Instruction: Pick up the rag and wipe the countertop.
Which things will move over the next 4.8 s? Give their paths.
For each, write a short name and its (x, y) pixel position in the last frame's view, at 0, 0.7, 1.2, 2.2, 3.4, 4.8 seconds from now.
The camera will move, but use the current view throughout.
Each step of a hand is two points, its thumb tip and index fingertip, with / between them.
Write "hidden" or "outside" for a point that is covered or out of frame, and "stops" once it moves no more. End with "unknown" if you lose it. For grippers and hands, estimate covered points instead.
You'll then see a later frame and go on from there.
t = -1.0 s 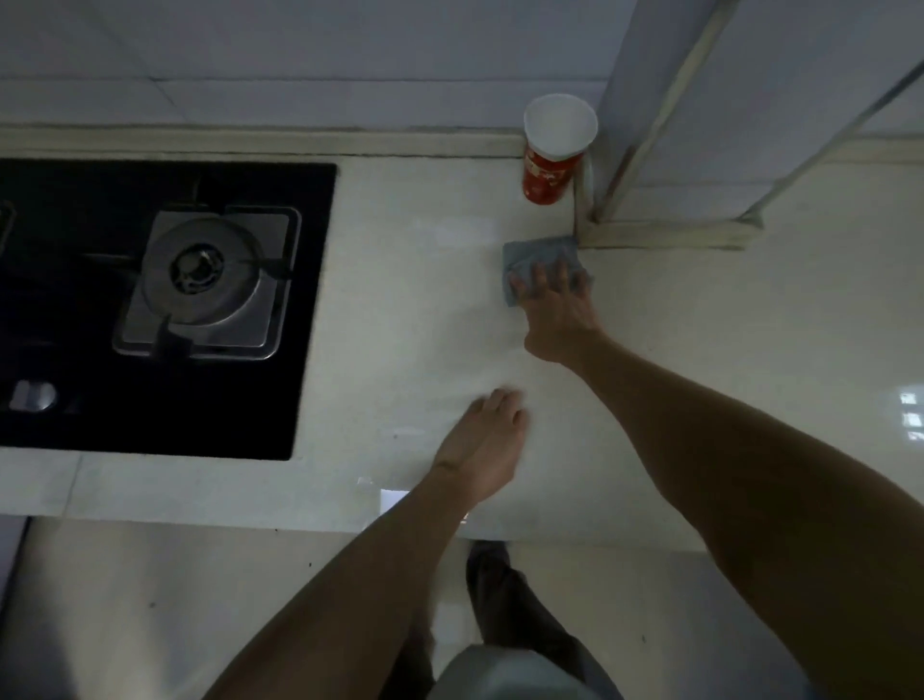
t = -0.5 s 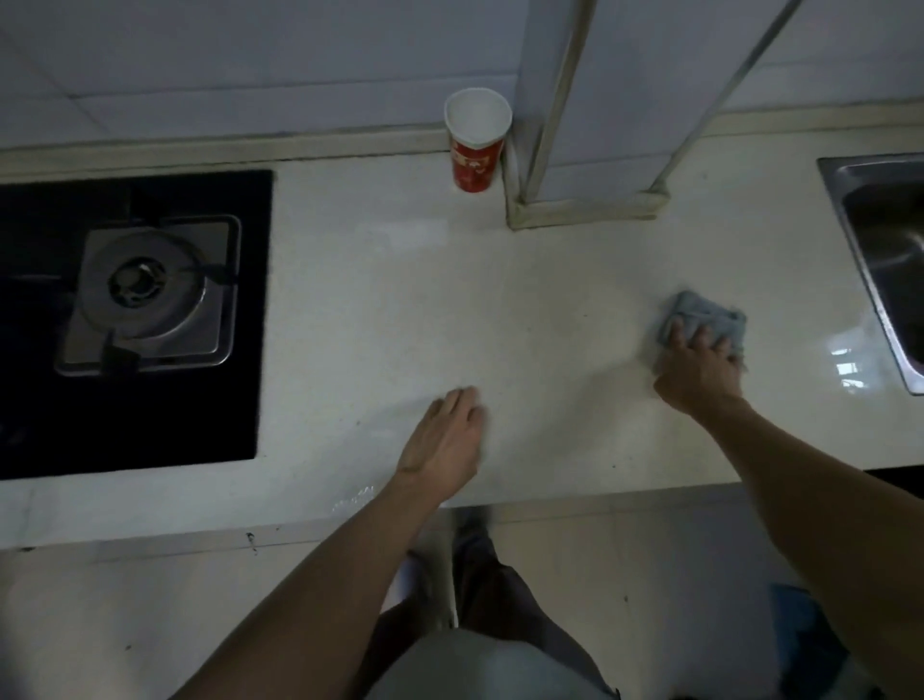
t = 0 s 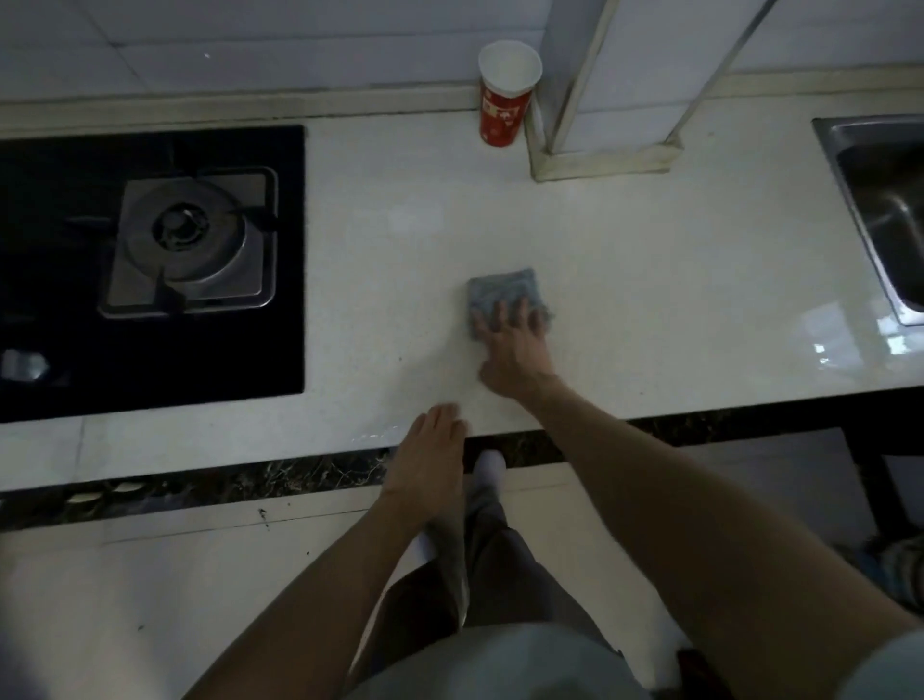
folded gray-blue rag: (505, 300) (613, 397) (693, 373) (919, 336) (554, 240) (643, 309)
left hand: (458, 446)/(466, 418) (498, 464)/(499, 433) (568, 440)/(568, 415) (766, 403)/(756, 377) (687, 362)/(668, 352) (637, 416)/(616, 383)
right hand: (486, 363)/(478, 304) (603, 448)/(589, 396) (688, 422)/(668, 370) (878, 360)/(884, 327) (568, 301)/(536, 260) (660, 340)/(637, 343)

